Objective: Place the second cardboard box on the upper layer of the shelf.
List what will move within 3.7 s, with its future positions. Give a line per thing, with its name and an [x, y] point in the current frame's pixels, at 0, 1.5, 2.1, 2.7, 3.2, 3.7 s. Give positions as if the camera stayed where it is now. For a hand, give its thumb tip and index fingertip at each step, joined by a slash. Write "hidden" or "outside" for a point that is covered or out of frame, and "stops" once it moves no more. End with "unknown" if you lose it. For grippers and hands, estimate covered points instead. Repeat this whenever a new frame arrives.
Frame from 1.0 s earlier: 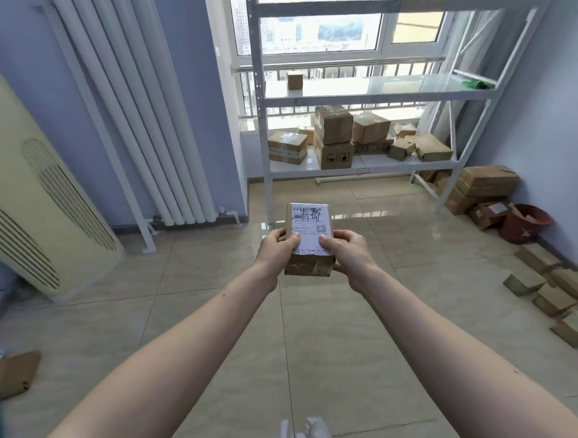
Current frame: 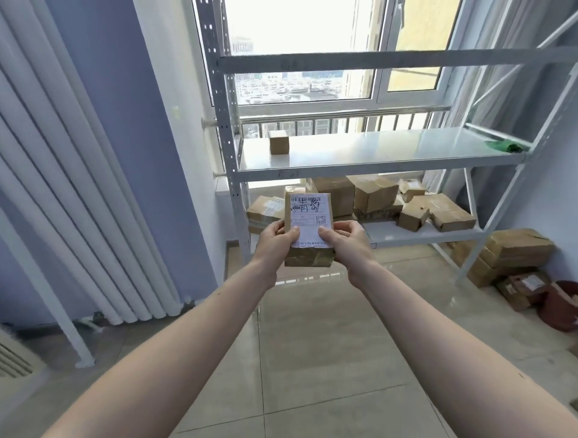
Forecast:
small cardboard box with white label: [309, 228] [288, 17] [283, 36] stops
left hand: [297, 229]/[297, 222] [282, 16]/[284, 7] [280, 20]/[276, 26] [285, 40]/[278, 39] [281, 51]/[275, 44] [280, 49]/[273, 42]
right hand: [319, 228]/[332, 226] [299, 12]/[301, 11] [291, 23]/[289, 33] [285, 35]/[287, 38] [288, 48]/[292, 43] [286, 48]/[290, 42]

